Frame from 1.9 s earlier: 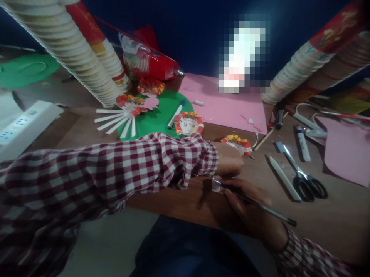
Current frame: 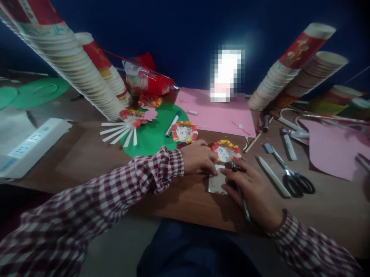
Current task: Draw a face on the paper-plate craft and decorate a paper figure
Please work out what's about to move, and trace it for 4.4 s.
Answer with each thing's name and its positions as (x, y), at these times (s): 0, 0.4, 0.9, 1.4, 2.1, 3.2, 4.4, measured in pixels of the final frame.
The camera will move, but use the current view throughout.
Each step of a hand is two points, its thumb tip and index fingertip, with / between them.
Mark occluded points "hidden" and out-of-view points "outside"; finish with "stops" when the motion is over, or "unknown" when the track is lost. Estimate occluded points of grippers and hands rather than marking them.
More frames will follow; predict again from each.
black ballpoint pen: (241, 192) (240, 191) (241, 192) (240, 191) (262, 204) (245, 187) (246, 186)
left hand: (212, 173)/(215, 175) (215, 176)/(214, 174) (217, 175)/(217, 175) (218, 174)/(217, 173) (219, 179)/(218, 173) stops
right hand: (226, 183)/(225, 180) (226, 183)/(226, 182) (226, 184)/(225, 183) (226, 184)/(226, 183) (237, 189)/(227, 175) (219, 182)/(215, 180) (220, 182)/(216, 181)

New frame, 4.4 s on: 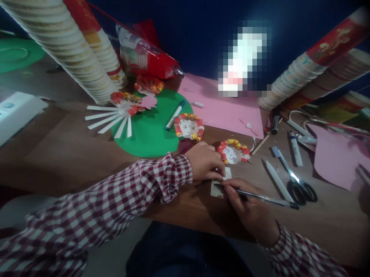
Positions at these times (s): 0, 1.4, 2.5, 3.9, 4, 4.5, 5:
black ballpoint pen: (257, 195) (256, 194) (256, 193) (256, 193) (256, 193) (248, 194) (241, 191)
right hand: (227, 188)/(221, 185) (228, 187)/(222, 185) (228, 185)/(222, 184) (228, 185)/(222, 184) (229, 186)/(223, 185) (234, 186)/(233, 177) (229, 187)/(228, 179)

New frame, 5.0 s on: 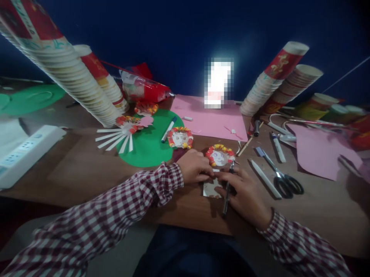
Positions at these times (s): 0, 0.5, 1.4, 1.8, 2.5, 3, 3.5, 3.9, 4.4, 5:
black ballpoint pen: (228, 189) (228, 188) (229, 188) (245, 193) (235, 173) (233, 174) (232, 173) (233, 172) stops
left hand: (212, 180)/(213, 177) (208, 194)/(213, 189) (215, 213)/(214, 192) (216, 210)/(214, 191) (217, 210)/(212, 198) (217, 211)/(213, 197) (217, 210)/(213, 196) (217, 209)/(212, 193) stops
right hand: (219, 187)/(217, 179) (220, 186)/(216, 175) (219, 186)/(217, 179) (233, 180)/(221, 169) (215, 177)/(216, 180) (213, 178)/(214, 180) (212, 177)/(214, 180) (213, 176)/(214, 178) (213, 174)/(214, 177) (214, 173)/(215, 175)

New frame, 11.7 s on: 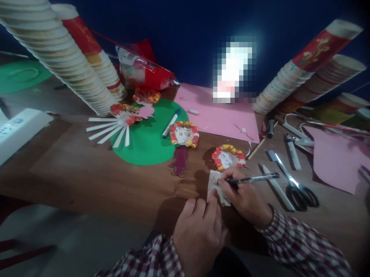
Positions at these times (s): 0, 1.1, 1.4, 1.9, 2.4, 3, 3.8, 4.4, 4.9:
black ballpoint pen: (247, 179) (250, 207) (250, 209) (248, 206) (281, 199) (257, 173) (253, 172) stops
left hand: (224, 221)/(218, 197) (225, 223)/(220, 197) (228, 224)/(221, 200) (231, 218)/(222, 194) (231, 218)/(223, 191) stops
right hand: (220, 180)/(223, 183) (229, 195)/(226, 188) (229, 194)/(224, 186) (228, 195)/(224, 184) (247, 185)/(239, 174) (234, 181)/(231, 181) (232, 182)/(229, 183) stops

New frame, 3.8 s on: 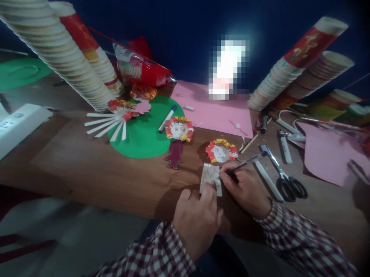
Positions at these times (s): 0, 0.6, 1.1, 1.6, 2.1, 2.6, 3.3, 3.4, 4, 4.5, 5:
black ballpoint pen: (243, 164) (242, 163) (241, 163) (239, 164) (238, 164) (248, 162) (232, 163) stops
left hand: (220, 207)/(214, 181) (220, 207)/(215, 182) (220, 206)/(214, 182) (220, 207)/(214, 183) (220, 206)/(214, 184) (220, 207)/(214, 183) (221, 208)/(212, 189) stops
right hand: (223, 173)/(221, 175) (222, 174)/(222, 174) (222, 174)/(221, 174) (222, 176)/(220, 175) (222, 177)/(220, 177) (227, 171)/(224, 172) (212, 173)/(210, 174) stops

